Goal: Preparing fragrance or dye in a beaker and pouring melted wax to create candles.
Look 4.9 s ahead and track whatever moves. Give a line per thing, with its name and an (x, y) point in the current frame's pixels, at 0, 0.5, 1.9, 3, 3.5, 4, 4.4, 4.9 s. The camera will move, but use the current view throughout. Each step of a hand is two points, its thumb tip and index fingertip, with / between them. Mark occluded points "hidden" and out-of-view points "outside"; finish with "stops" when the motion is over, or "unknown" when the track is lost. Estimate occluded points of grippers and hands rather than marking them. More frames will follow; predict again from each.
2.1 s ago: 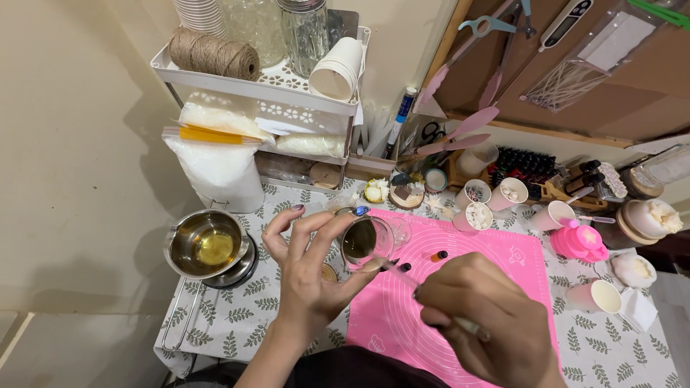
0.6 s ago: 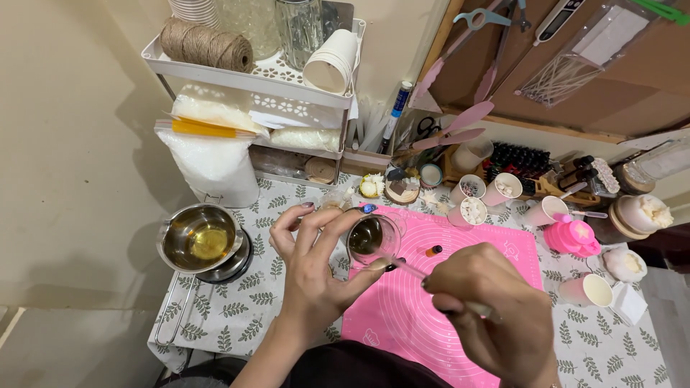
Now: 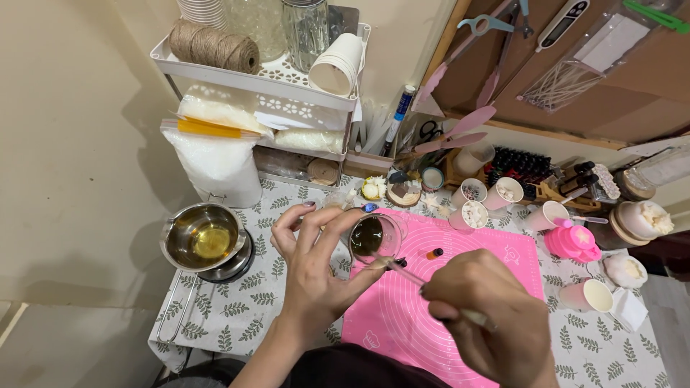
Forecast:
small glass beaker of dark liquid: (372, 237) (369, 241) (364, 256) (318, 276) (314, 279) (324, 271) stops
glass stirring rod: (420, 283) (412, 282) (399, 268) (320, 258) (324, 254) (337, 252) stops
left hand: (386, 265)/(360, 217) (385, 264)/(357, 219) (374, 286)/(358, 237) (324, 299)/(315, 265) (320, 306)/(303, 260) (298, 291)/(303, 289) (355, 285)/(358, 271) (365, 311)/(360, 284)
right hand: (426, 297)/(435, 294) (414, 289)/(419, 283) (407, 270)/(409, 267) (327, 244)/(328, 241) (327, 243)/(326, 238) (389, 278)/(394, 268) (431, 281)/(441, 273) (418, 263)/(432, 249)

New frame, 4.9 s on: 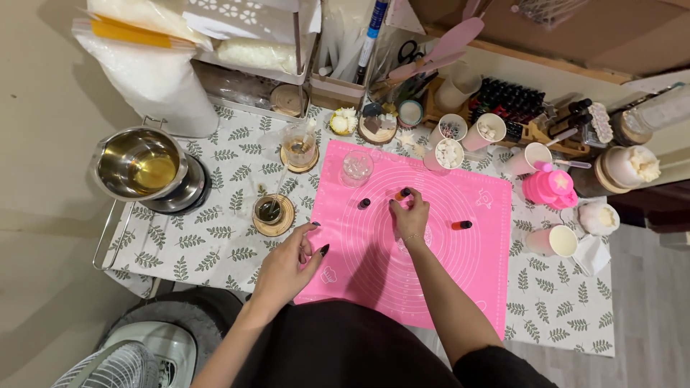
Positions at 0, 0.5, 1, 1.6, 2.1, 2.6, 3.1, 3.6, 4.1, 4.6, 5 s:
black dye bottle: (363, 204) (369, 208) (366, 215) (358, 221) (334, 233) (344, 230) (337, 224) (320, 221) (309, 222) (325, 230) (357, 230)
left hand: (320, 255)/(316, 227) (326, 250)/(325, 224) (315, 255)/(317, 237) (319, 253)/(324, 242) (328, 241)/(334, 222) (329, 239)/(326, 226) (319, 211)/(322, 242) (307, 223)/(306, 216) (298, 225)/(298, 215) (313, 238)/(307, 216) (351, 235)/(347, 225)
right hand: (392, 203)/(408, 189) (361, 220)/(374, 202) (365, 222)/(363, 221) (362, 230)/(359, 226) (351, 237)/(338, 234) (358, 231)/(346, 226) (348, 227)/(339, 220) (336, 225)/(326, 217) (328, 227)/(320, 211) (343, 231)/(333, 227) (373, 233)/(366, 232)

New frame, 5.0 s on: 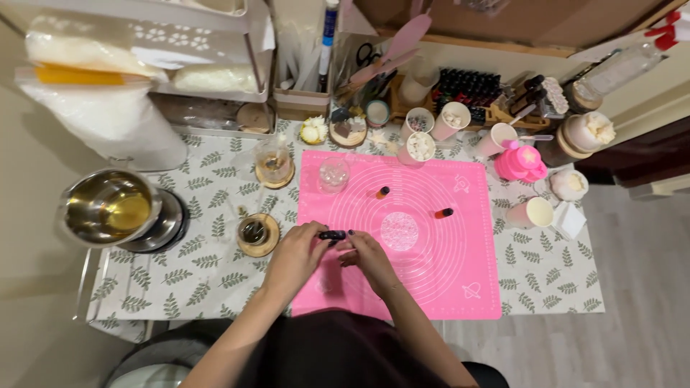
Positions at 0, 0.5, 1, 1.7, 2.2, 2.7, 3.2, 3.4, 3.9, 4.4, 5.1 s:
black dye bottle: (333, 235) (334, 214) (339, 210) stops
yellow dye bottle: (382, 194) (388, 196) (355, 252) (287, 232) (277, 225) (260, 222) (256, 222) (255, 224) (255, 224) (253, 225) (269, 227)
small black bottle cap: (385, 191) (389, 193) (350, 240) (267, 236) (212, 234) (167, 254) (154, 262) (156, 261) (159, 262) (165, 261) (214, 245)
left hand: (328, 242)/(322, 232) (333, 217)/(331, 208) (344, 243)/(352, 231) (261, 225)/(258, 243) (218, 236)/(220, 238) (170, 250)/(184, 260) (158, 258)/(175, 267) (159, 259)/(175, 264) (162, 261)/(176, 263) (166, 259)/(179, 264) (216, 248)/(222, 239)
right hand: (352, 235)/(345, 236) (377, 198)/(384, 191) (351, 247)/(341, 242) (295, 234)/(285, 228) (291, 227)/(283, 226) (267, 227)/(266, 217) (260, 226)/(262, 217) (259, 227)/(260, 220) (258, 227)/(261, 221) (255, 230)/(257, 222) (285, 226)/(278, 229)

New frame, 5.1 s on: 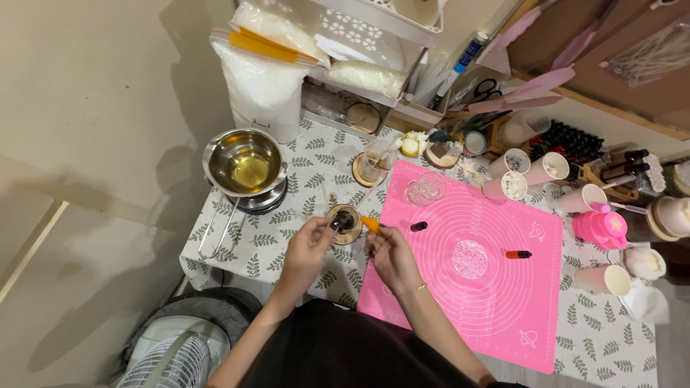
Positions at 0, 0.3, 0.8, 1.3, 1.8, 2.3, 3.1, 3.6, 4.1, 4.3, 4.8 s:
yellow dye bottle: (371, 224) (378, 248) (427, 263) (477, 272) (474, 247) (473, 226) stops
orange dye bottle: (515, 254) (515, 254) (515, 254) (515, 254) (522, 266) (499, 257) (411, 245) (381, 238) (372, 225) stops
small black bottle cap: (335, 225) (364, 242) (414, 260) (468, 268) (476, 245) (483, 226) stops
small black bottle cap: (525, 254) (525, 254) (525, 254) (525, 254) (529, 263) (496, 249) (398, 246) (341, 242) (320, 246) stops
left hand: (334, 229)/(335, 222) (357, 244)/(361, 247) (415, 246)/(396, 258) (473, 271)/(461, 265) (446, 227)/(450, 217) (487, 255)/(498, 244) (395, 255)/(391, 239) (331, 235)/(336, 260) (312, 239)/(319, 263) stops
right hand: (383, 227)/(376, 229) (388, 252)/(374, 249) (436, 266)/(424, 261) (481, 274)/(468, 274) (512, 264)/(523, 257) (490, 262)/(476, 248) (411, 247)/(397, 243) (388, 243)/(377, 244) (370, 229)/(366, 225) stops

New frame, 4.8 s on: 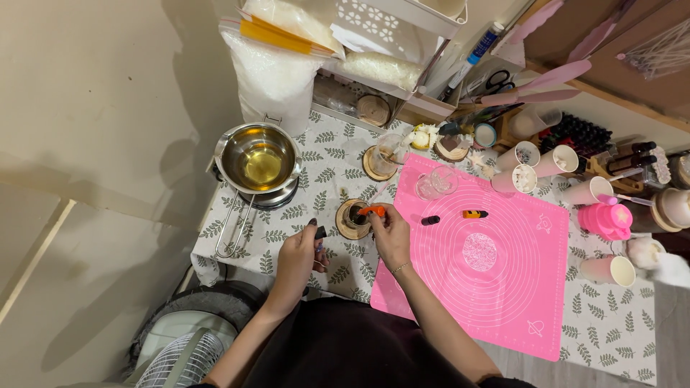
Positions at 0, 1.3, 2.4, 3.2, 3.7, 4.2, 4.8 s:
orange dye bottle: (373, 211) (459, 261) (509, 274) (495, 229) stops
small black bottle cap: (320, 232) (452, 254) (505, 267) (503, 227) stops
left hand: (312, 225)/(318, 249) (439, 245)/(431, 252) (500, 267)/(481, 267) (368, 258)/(349, 252) (367, 229)/(350, 196) (363, 226)/(352, 196) (362, 227)/(351, 198)
right hand: (373, 214)/(370, 210) (458, 266)/(448, 250) (496, 279)/(486, 268) (483, 232)/(494, 227) (378, 190)/(377, 177) (379, 190)/(377, 190) (372, 201)/(369, 196)

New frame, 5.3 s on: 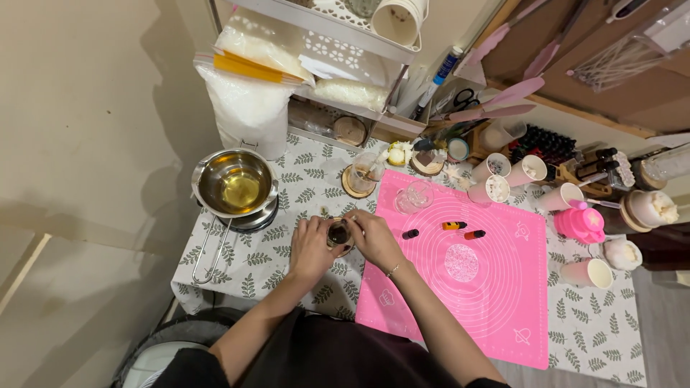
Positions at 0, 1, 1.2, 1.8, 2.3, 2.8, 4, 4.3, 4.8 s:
small glass beaker of dark liquid: (339, 234) (338, 235) (339, 234) (340, 235) (340, 233) (340, 234) (631, 234) (669, 257) outside
glass stirring rod: (344, 223) (346, 224) (345, 225) (349, 223) (351, 223) (352, 224) outside hidden hidden
left hand: (341, 248)/(329, 221) (342, 249)/(331, 222) (341, 249)/(332, 221) (343, 250)/(332, 223) (343, 249)/(332, 222) (345, 250)/(333, 219) (659, 188)/(616, 160) outside/(643, 158) outside/(667, 151)
right hand: (348, 221)/(347, 219) (347, 220)/(347, 218) (345, 222)/(343, 219) (350, 220)/(350, 221) (353, 220)/(352, 219) (355, 219)/(354, 221) outside unknown

